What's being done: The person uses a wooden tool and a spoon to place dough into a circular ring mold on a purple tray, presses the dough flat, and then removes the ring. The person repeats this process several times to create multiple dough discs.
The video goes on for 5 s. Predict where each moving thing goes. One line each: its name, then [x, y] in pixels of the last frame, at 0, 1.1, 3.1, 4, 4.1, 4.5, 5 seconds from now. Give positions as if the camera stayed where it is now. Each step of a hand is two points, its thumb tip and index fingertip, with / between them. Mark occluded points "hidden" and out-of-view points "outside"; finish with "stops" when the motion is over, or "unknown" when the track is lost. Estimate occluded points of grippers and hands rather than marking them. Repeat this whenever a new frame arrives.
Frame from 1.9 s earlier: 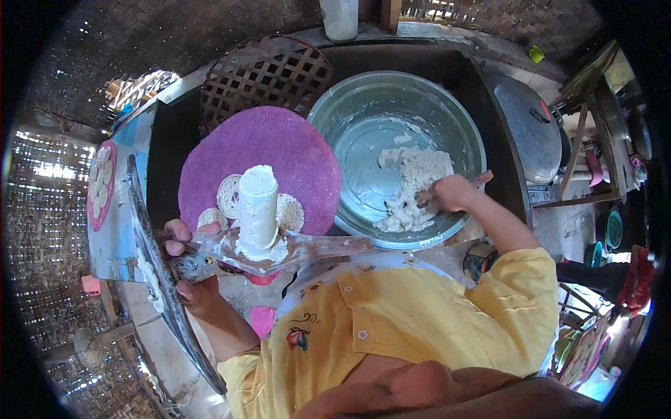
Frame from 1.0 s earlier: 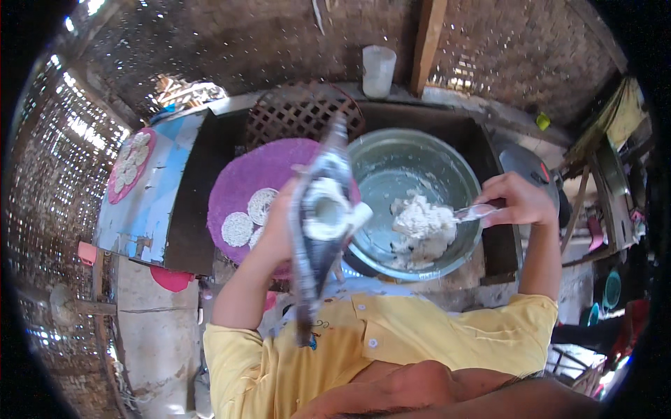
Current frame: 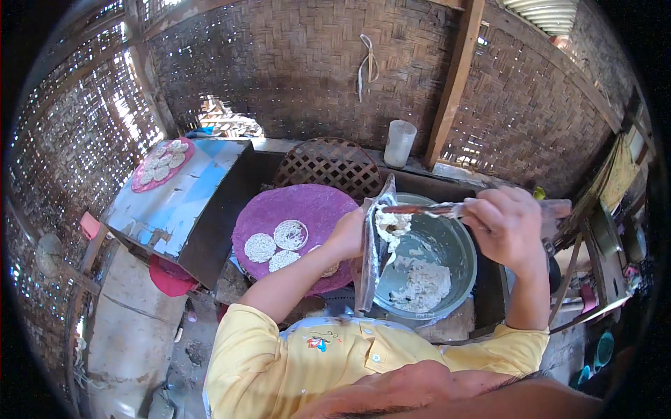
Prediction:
dark wooden dough press barrel with handles: [380, 233] [392, 236] [398, 217] [335, 181] [340, 183] [316, 177] [286, 174]
wooden press plunger with white peg: hidden hidden [390, 261] [365, 242] [362, 246] [362, 231] [346, 217]
long wooden spoon: [472, 209] [467, 216] [449, 228] [436, 248] [424, 247] [414, 261] [439, 274]
left hand: [382, 234]/[377, 219] [400, 237]/[397, 221] [402, 217]/[402, 202] [348, 200]/[356, 192] [347, 201]/[356, 193] [332, 190]/[339, 182] [313, 184]/[316, 173]
right hand: [478, 214]/[484, 208] [444, 228]/[450, 227] [443, 230]/[451, 229] [437, 254]/[442, 249] [422, 252]/[427, 247] [414, 269]/[420, 265] [429, 263]/[423, 253]

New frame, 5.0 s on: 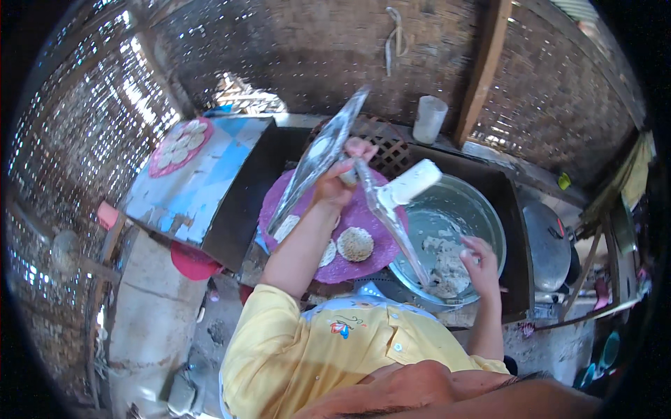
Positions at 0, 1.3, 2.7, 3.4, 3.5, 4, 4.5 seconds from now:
dark wooden dough press barrel with handles: [319, 155] [308, 205] [325, 201] [327, 206] [329, 206] [316, 180] [244, 251]
wooden press plunger with white peg: [384, 201] [307, 193] [340, 183] [341, 194] [343, 194] [331, 168] [219, 253]
long wooden spoon: [474, 262] hidden [464, 281] stops
left hand: [350, 165]/[351, 153] [324, 226]/[324, 195] [267, 140]/[281, 151] [266, 147]/[284, 159] [268, 147]/[286, 159] [315, 186]/[321, 165] [235, 231]/[238, 223]
right hand: [465, 250]/[457, 237] [325, 242]/[312, 194] [376, 202]/[371, 215] [372, 223]/[372, 226] [371, 222]/[371, 223] [359, 202]/[358, 186] [344, 214]/[352, 213]

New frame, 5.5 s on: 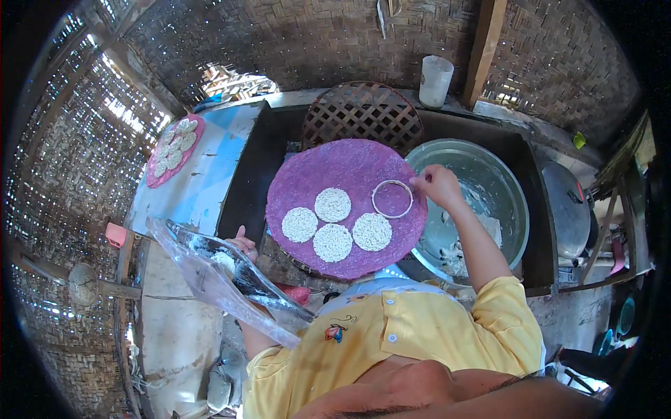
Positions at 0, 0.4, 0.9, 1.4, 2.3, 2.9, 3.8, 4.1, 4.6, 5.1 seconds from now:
dark wooden dough press barrel with handles: [237, 268] [238, 269] [301, 253] [342, 219] [350, 213] [354, 229] [307, 236] [258, 255] [254, 249] [258, 248]
wooden press plunger with white peg: [210, 280] [211, 281] [270, 248] [371, 200] [363, 198] [366, 217] [281, 224] [236, 256] [234, 251] [236, 250]
thin circular ring mold: [392, 199] [351, 240] [351, 240] [351, 240] [351, 240] [351, 240] [356, 236] [358, 237] [359, 229] [371, 198]
left hand: [230, 252]/[232, 247] [232, 258]/[229, 248] [293, 237]/[280, 218] [254, 151]/[293, 132] [259, 164]/[281, 164] [263, 177]/[287, 180] [301, 213]/[292, 200] [262, 232]/[251, 223] [265, 232]/[254, 228] [259, 228]/[252, 224]
right hand: [412, 184]/[422, 182] [414, 189]/[413, 190] [411, 265]/[404, 266] [410, 203]/[390, 229] [392, 204]/[403, 217] [395, 226]/[407, 238] [376, 219]/[381, 213] [378, 225]/[386, 222] [381, 219]/[388, 217] [393, 193]/[400, 192]

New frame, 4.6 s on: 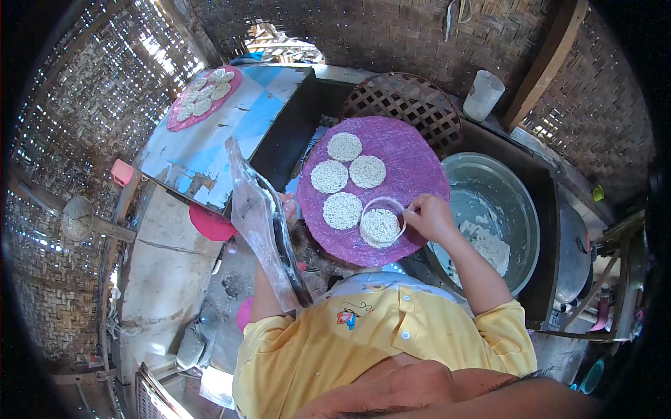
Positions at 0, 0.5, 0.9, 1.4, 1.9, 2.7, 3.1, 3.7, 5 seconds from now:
dark wooden dough press barrel with handles: [275, 218] [280, 217] [288, 214] [421, 189] [450, 214] [358, 202] [344, 210] [353, 203] [462, 200]
wooden press plunger with white peg: [253, 215] [256, 214] [264, 210] [440, 194] [549, 266] [442, 225] [427, 227] [430, 226] [433, 247]
long wooden spoon: [493, 279] [493, 279] [493, 279] [493, 279] [493, 279] [522, 274] [516, 276] [494, 290] [566, 228]
thin circular ring mold: [383, 220] [399, 192] stops
left hand: [290, 202]/[279, 196] [286, 196]/[279, 190] [291, 196]/[289, 189] [419, 214]/[416, 207] [449, 226]/[458, 204] [394, 220]/[381, 193] [376, 228]/[362, 206] [381, 226]/[366, 206] [463, 213]/[460, 193]
right hand: [407, 216]/[413, 215] [421, 193]/[427, 194] [416, 196]/[424, 199] [429, 203]/[444, 163] [579, 260]/[597, 242] [514, 275]/[514, 274] [508, 284]/[507, 281] [483, 291]/[479, 289] [526, 234]/[530, 228]

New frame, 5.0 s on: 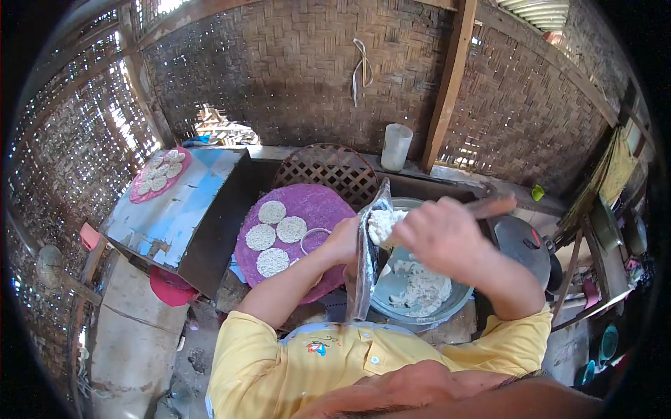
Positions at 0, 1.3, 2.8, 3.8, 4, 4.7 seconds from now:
dark wooden dough press barrel with handles: [373, 236] [377, 220] [365, 222] [400, 227] [384, 220] [403, 216]
wooden press plunger with white peg: [356, 281] [376, 269] [368, 269] [394, 269] [388, 264] [395, 268]
long wooden spoon: [456, 217] [467, 206] [464, 224] [420, 225] [426, 248] [451, 233]
left hand: [376, 245]/[372, 230] [379, 228]/[380, 215] [370, 222]/[371, 215] [404, 230]/[409, 215] [391, 220]/[397, 212] [406, 225]/[410, 211]
right hand: [419, 237]/[418, 230] [475, 207]/[485, 206] [471, 220]/[484, 218] [426, 242]/[428, 240] [434, 256]/[438, 254] [444, 240]/[449, 240]

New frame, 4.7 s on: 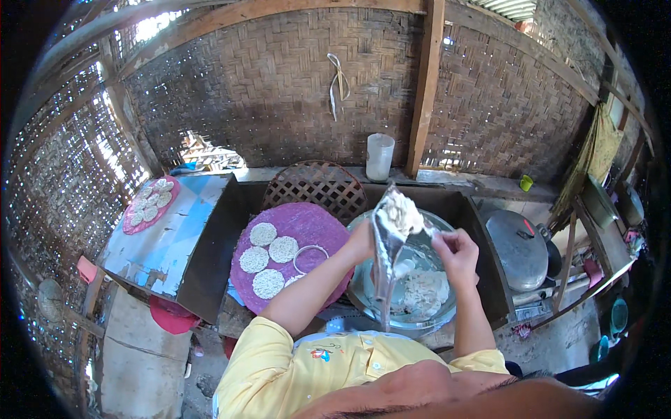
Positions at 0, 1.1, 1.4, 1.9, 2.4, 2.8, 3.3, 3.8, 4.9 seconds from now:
dark wooden dough press barrel with handles: [390, 225] [320, 211] [307, 210] [306, 256] [293, 267] [236, 317] [229, 316] [282, 257] [282, 271]
wooden press plunger with white peg: [388, 277] [362, 266] [355, 274] [359, 246] [311, 252] [221, 294] [205, 312] [323, 238] [295, 249]
long wooden spoon: [438, 237] [445, 294] [446, 302] stops
round purple tray: [291, 259] [291, 259] [291, 259] [291, 259] [291, 259] [305, 263] [293, 271] [266, 273] [266, 273]
left hand: [393, 233]/[396, 219] [346, 231]/[349, 214] [322, 233]/[329, 214] [320, 275]/[318, 251] [308, 282]/[299, 265] [229, 302]/[231, 287] [222, 300]/[212, 285] [291, 272]/[280, 249] [216, 219]/[238, 211]
right hand: [433, 243]/[439, 243] [434, 292]/[439, 282] [394, 265]/[339, 277] [354, 273]/[359, 219] [320, 286]/[315, 227] [355, 234]/[360, 232] [361, 278]/[361, 279] [349, 276]/[327, 282] [328, 255]/[331, 277]

